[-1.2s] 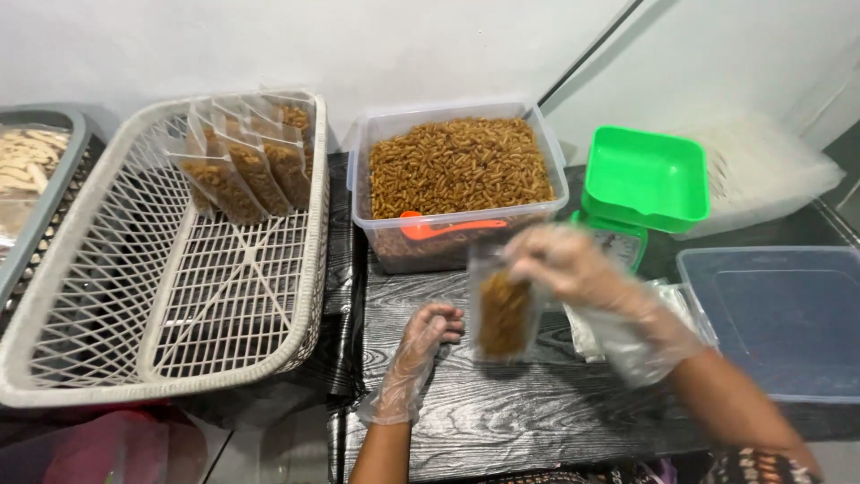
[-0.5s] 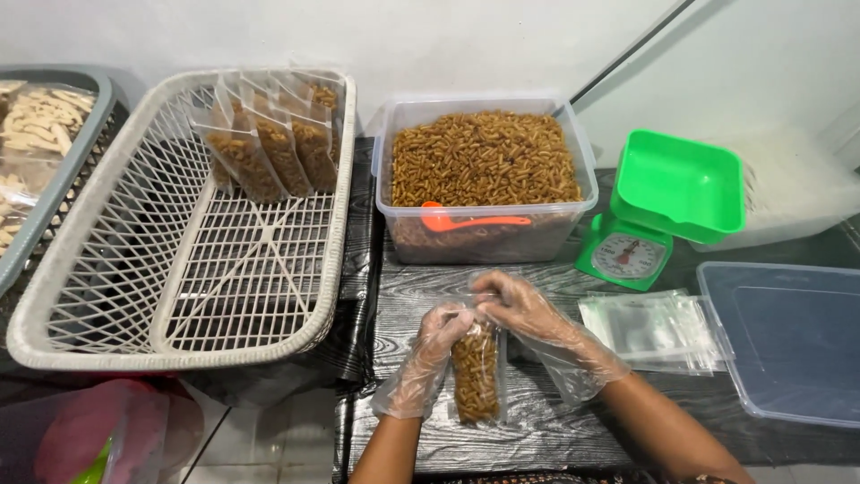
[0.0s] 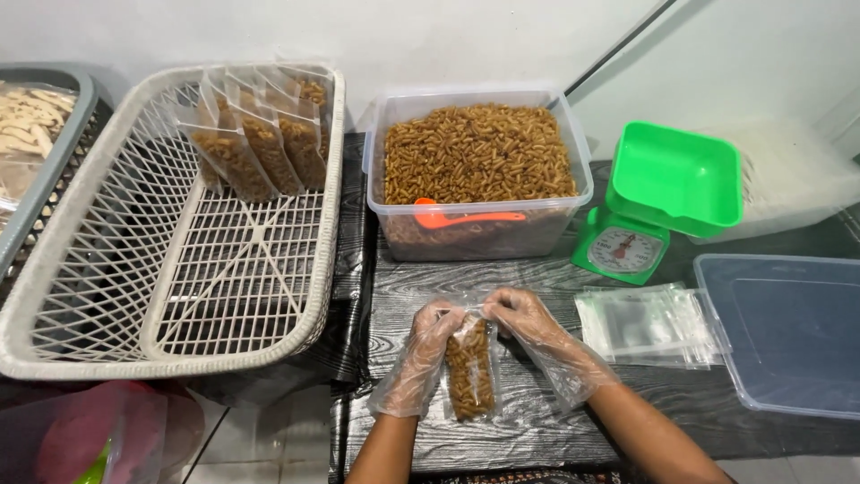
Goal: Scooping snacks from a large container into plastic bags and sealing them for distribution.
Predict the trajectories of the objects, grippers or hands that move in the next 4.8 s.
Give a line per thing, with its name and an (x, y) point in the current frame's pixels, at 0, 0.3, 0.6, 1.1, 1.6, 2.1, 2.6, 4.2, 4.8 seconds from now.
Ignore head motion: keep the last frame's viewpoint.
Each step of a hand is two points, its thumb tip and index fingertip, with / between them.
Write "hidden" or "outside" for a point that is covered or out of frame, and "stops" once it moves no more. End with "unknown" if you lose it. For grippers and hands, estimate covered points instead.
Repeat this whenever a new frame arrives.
clear plastic bag of brown snacks: (470, 363) (473, 362) (476, 363) (475, 366) (474, 367) (478, 355) (474, 368) (180, 173) (148, 176)
left hand: (472, 308)/(471, 312) (460, 309)/(467, 311) (460, 311)/(469, 313) (463, 313)/(469, 318) (458, 312)/(458, 319) (498, 330)/(481, 299) (482, 336)/(495, 298) (242, 326)/(244, 348) (238, 333)/(248, 322)
right hand: (483, 309)/(482, 308) (487, 308)/(486, 309) (487, 309)/(488, 309) (489, 314)/(485, 314) (488, 317)/(486, 317) (495, 302)/(496, 306) (510, 328)/(486, 301) (153, 130)/(153, 130) (185, 130)/(180, 105)

